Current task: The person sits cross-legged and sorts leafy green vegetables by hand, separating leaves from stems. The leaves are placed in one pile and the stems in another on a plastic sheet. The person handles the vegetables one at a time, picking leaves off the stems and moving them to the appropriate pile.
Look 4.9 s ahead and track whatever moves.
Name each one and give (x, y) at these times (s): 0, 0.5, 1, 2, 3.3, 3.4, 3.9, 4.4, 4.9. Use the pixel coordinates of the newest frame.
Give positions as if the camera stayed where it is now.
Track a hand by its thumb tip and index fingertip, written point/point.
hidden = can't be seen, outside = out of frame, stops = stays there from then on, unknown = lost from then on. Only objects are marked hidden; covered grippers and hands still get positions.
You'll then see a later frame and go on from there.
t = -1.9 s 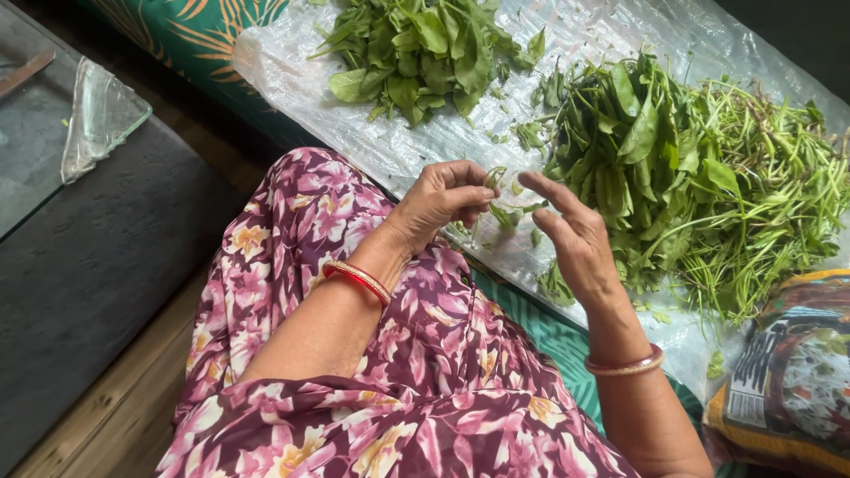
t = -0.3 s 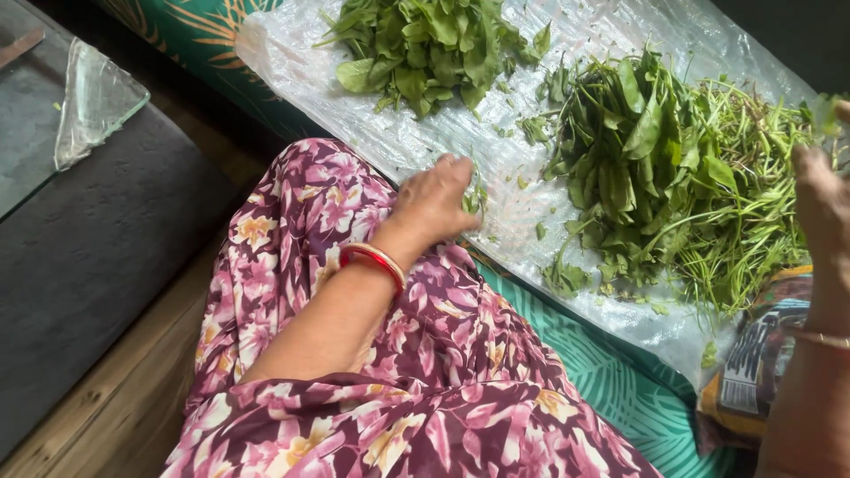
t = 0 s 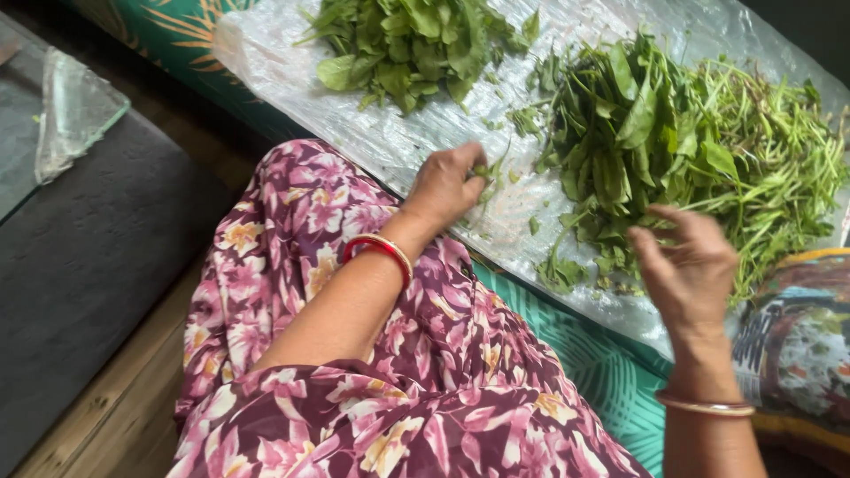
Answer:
small thin green sprig: (489, 175) (490, 157) (490, 157) hidden hidden hidden hidden hidden hidden
green leaf with stalk: (558, 270) (549, 257) (489, 218) (446, 25) hidden hidden hidden hidden hidden
broad green leaf: hidden hidden hidden hidden hidden hidden hidden (457, 153) (473, 141)
left hand: (480, 182)/(482, 157) (464, 153)/(453, 138) (480, 186)/(484, 171) (450, 159)/(441, 149) (455, 169)/(445, 146) (457, 169)/(448, 138) (434, 129)/(442, 109) (455, 132)/(452, 131) (451, 118)/(457, 127)
right hand: (642, 231)/(656, 215) (549, 232)/(567, 235) (537, 178)/(533, 177) outside (467, 77)/(478, 67) outside (468, 87)/(455, 90) (491, 168)/(471, 186) (498, 151)/(498, 144)

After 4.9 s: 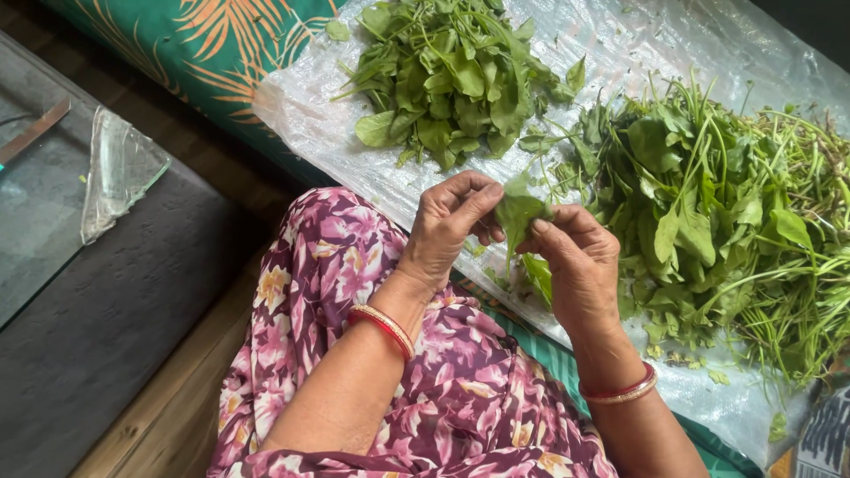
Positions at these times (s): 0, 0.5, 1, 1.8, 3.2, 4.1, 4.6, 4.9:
small bunch of green leaves: hidden hidden hidden hidden (504, 311) (489, 265) (490, 249) (486, 246)
left hand: (497, 191)/(503, 198) (471, 173)/(484, 186) (517, 219)/(508, 229) (515, 221)/(493, 216) (535, 269)/(529, 286) (466, 182)/(479, 198) (485, 186)/(504, 194) (470, 188)/(482, 188)
right hand: (545, 223)/(546, 216) (582, 96)/(592, 85) (542, 263)/(546, 256) (559, 184)/(557, 188) (566, 244)/(563, 267) (589, 153)/(593, 155) (507, 225)/(504, 228) (548, 239)/(573, 239)

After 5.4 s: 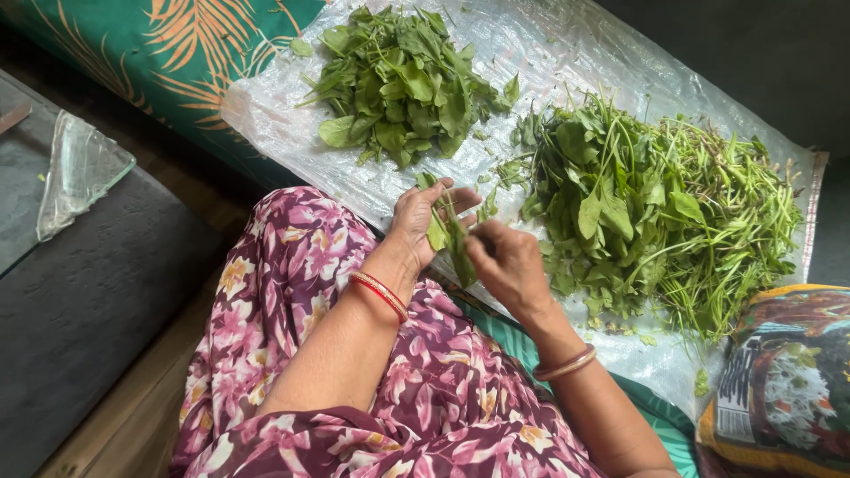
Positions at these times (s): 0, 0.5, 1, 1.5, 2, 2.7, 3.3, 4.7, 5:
small bunch of green leaves: (448, 232) (441, 240) (438, 234) (452, 233) (453, 260) (450, 269) (440, 251) (455, 246) (463, 249)
left hand: (434, 183)/(448, 183) (429, 175)/(436, 186) (423, 174)/(429, 181) (443, 172)/(454, 180) (486, 208)/(485, 224) (494, 225)/(491, 242) (458, 182)/(458, 196) (483, 190)/(488, 197) (483, 189)/(485, 196)
right hand: (477, 235)/(478, 243) (533, 211)/(533, 211) (509, 220)/(520, 221) (492, 189)/(492, 188) (508, 179)/(499, 181) (588, 220)/(585, 203) (687, 177)/(698, 170) (482, 221)/(492, 228) (508, 197)/(516, 181)

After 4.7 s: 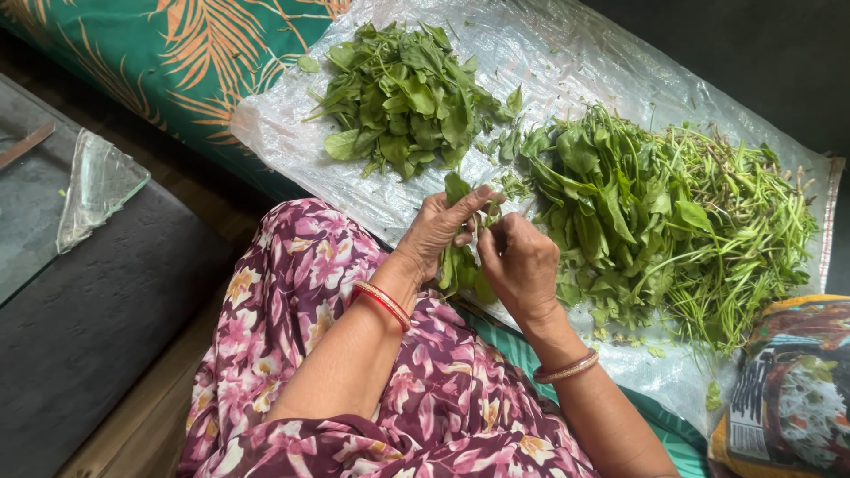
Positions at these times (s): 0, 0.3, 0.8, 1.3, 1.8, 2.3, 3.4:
small bunch of green leaves: (460, 255) (468, 258) (467, 266) (459, 248) (462, 251) (466, 260) (481, 101)
left hand: (486, 199)/(492, 206) (486, 198)/(488, 205) (486, 207)/(487, 214) (463, 182)/(487, 192) (464, 181)/(485, 191) (493, 209)/(491, 222) (475, 89)/(462, 89)
right hand: (486, 229)/(495, 236) (510, 206)/(518, 190) (528, 191)/(522, 191) (487, 239)/(490, 234) (487, 233)/(491, 231) (489, 239)/(493, 237) (490, 243)/(495, 244)

